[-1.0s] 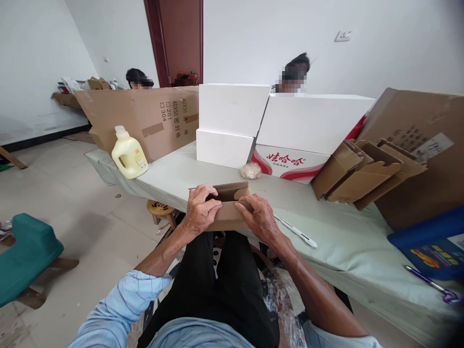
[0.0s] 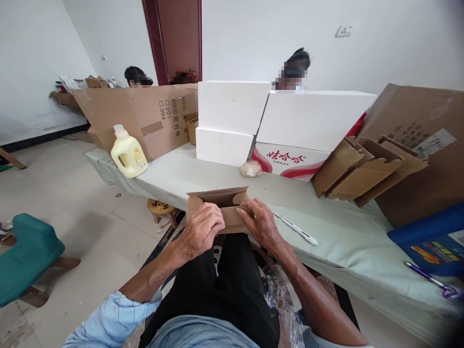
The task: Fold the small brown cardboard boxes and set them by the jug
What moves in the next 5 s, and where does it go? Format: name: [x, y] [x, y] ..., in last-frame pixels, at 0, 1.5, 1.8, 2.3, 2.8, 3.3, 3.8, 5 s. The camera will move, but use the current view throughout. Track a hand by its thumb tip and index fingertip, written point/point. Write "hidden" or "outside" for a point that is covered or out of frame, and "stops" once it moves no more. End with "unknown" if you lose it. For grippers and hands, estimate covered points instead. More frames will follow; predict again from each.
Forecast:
small brown cardboard box: [223, 211] [218, 240] [219, 242] [220, 245] [218, 244] [218, 241] [217, 238] [215, 238]
left hand: [221, 220]/[222, 228] [203, 238]/[199, 236] [200, 247]/[197, 245] [204, 262]/[202, 261] [206, 260]/[206, 262] [205, 255]/[210, 248] [209, 258]/[211, 255] [204, 247]/[200, 257]
right hand: [238, 208]/[241, 214] [238, 268]/[234, 270] [237, 272]/[233, 271] [238, 274]/[235, 276] [236, 272]/[234, 275] [228, 269]/[226, 267] [224, 255]/[221, 267] [223, 252]/[219, 264]

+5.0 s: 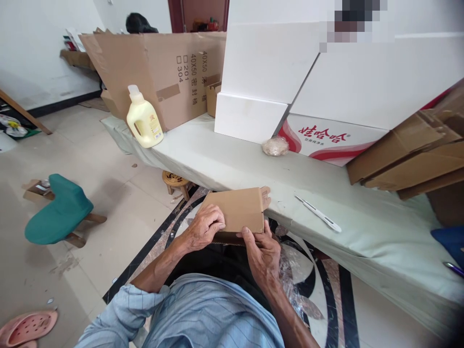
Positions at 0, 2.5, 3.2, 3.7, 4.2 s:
small brown cardboard box: [236, 214] [234, 220] [238, 215] [227, 212] [217, 207]
left hand: [223, 221]/[219, 230] [285, 144]/[293, 140] [204, 255]/[220, 230] [198, 225]/[207, 211] [188, 225]/[201, 223]
right hand: [243, 228]/[236, 238] [241, 249]/[235, 250] [267, 216]/[255, 230] [251, 217]/[244, 228] [229, 217]/[229, 229]

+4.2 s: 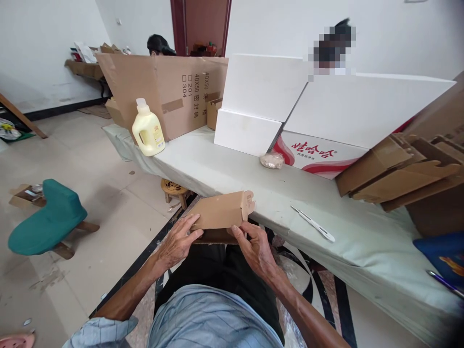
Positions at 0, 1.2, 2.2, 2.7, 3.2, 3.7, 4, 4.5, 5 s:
small brown cardboard box: [219, 217] [212, 221] [240, 187] [255, 187] [255, 186] [254, 188] [259, 188] stops
left hand: [189, 234]/[202, 232] [190, 248]/[198, 213] [210, 209]/[225, 180] [225, 195]/[239, 176] [229, 195]/[234, 170] [223, 198]/[231, 171] [229, 193]/[224, 166] [234, 181]/[224, 161] [231, 181]/[225, 161]
right hand: [231, 226]/[231, 239] [221, 228]/[231, 224] [261, 205]/[277, 203] [292, 201]/[298, 192] [286, 199]/[289, 190] [285, 199]/[288, 190] [292, 199]/[295, 188] [283, 191]/[300, 161] [289, 190]/[294, 173]

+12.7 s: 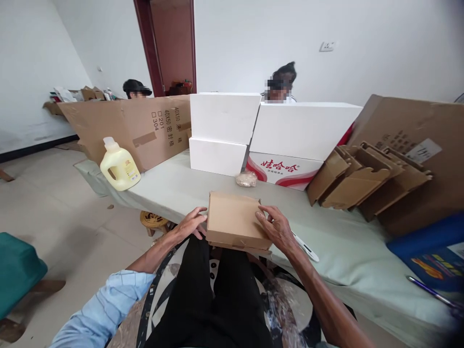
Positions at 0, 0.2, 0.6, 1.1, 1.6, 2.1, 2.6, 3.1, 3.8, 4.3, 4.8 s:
small brown cardboard box: [236, 221] [236, 221] [239, 219] [233, 207] [232, 207] [228, 209] [227, 210] [227, 209] [226, 209] [228, 211] [229, 211]
white utility knife: [306, 248] [306, 248] [307, 241] [308, 229] [309, 217] [235, 212] [235, 211] [239, 210] [240, 209] [245, 207] [248, 211]
left hand: [209, 216]/[209, 208] [207, 249]/[213, 211] [211, 224]/[209, 201] [210, 226]/[200, 191] [210, 226]/[201, 201] [213, 230]/[204, 201] [213, 230]/[205, 203] stops
right hand: [257, 211]/[256, 209] [259, 219]/[259, 211] [264, 209]/[261, 199] [269, 209]/[267, 208] [304, 220]/[300, 221] [245, 218]/[239, 214] [244, 214]/[243, 215] [245, 214]/[242, 212] [249, 209]/[245, 212] [255, 204]/[255, 211] [258, 211]/[255, 214]

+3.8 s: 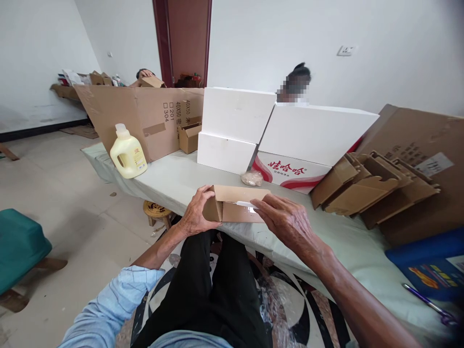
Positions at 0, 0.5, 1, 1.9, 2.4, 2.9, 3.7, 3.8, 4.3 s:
small brown cardboard box: [235, 204] [236, 206] [237, 207] [238, 207] [237, 206] [238, 208] [233, 220] [233, 220] [231, 208]
white utility knife: [248, 205] [254, 203] [257, 207] [256, 208] [269, 205] [298, 228] [311, 242] stops
left hand: [221, 224]/[216, 195] [217, 223]/[215, 197] [220, 224]/[217, 198] [220, 224]/[218, 198] [216, 223]/[213, 198] [210, 228]/[214, 199] [205, 234]/[211, 210] [205, 226]/[210, 207] [208, 198]/[210, 193]
right hand: [259, 205]/[255, 209] [266, 201]/[264, 208] [268, 208]/[264, 211] [266, 209]/[264, 213] [276, 205]/[273, 211] [302, 231]/[298, 230] [251, 235]/[249, 227] [251, 235]/[247, 229] [250, 216]/[253, 225]

